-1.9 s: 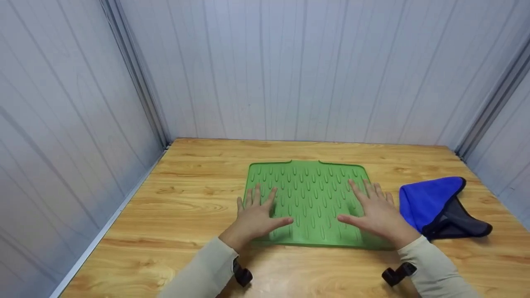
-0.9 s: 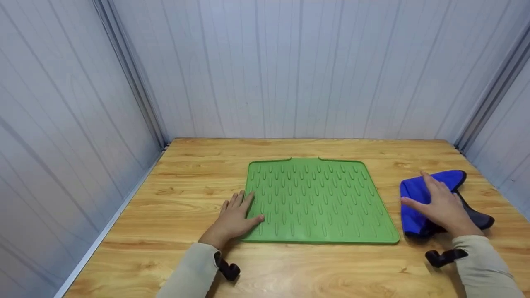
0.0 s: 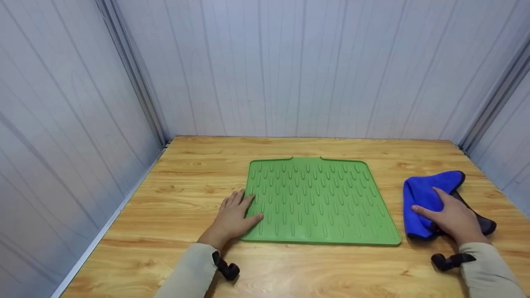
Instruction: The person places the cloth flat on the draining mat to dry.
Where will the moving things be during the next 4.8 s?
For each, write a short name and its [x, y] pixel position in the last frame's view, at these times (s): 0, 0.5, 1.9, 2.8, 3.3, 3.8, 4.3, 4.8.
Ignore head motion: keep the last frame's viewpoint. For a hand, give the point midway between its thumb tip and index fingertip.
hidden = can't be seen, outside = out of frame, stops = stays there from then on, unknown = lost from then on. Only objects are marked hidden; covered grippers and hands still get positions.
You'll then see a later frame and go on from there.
blue cloth with black trim: [435, 204] [428, 206] [433, 201] [435, 191] [433, 181] [414, 169] [385, 163] [352, 161]
right hand: [423, 195] [418, 196] [442, 182] [447, 172] [447, 162] [425, 153] [395, 147] [363, 144]

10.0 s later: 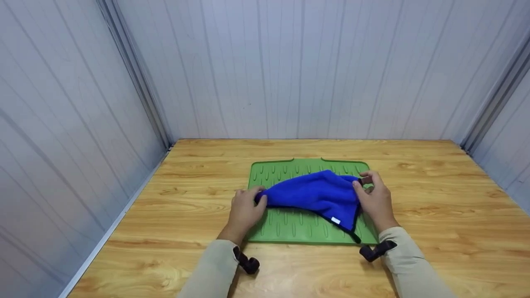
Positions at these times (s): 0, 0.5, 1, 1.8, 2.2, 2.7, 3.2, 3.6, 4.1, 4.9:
blue cloth with black trim: [317, 195] [318, 197] [316, 198] [318, 202] [316, 204] [316, 206] [317, 207] [317, 207] [318, 210] [317, 212]
left hand: [263, 191] [264, 189] [260, 188] [265, 193] [268, 196] [264, 191] [271, 195] [267, 193] [274, 195] [273, 194]
right hand: [354, 177] [347, 190] [358, 185] [357, 191] [353, 191] [365, 191] [355, 191] [363, 191] [354, 196] [353, 199]

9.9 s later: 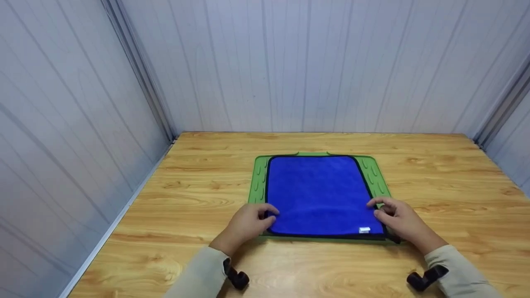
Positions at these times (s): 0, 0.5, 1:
left hand: [275, 215] [276, 190] [280, 165]
right hand: [367, 209] [359, 186] [346, 159]

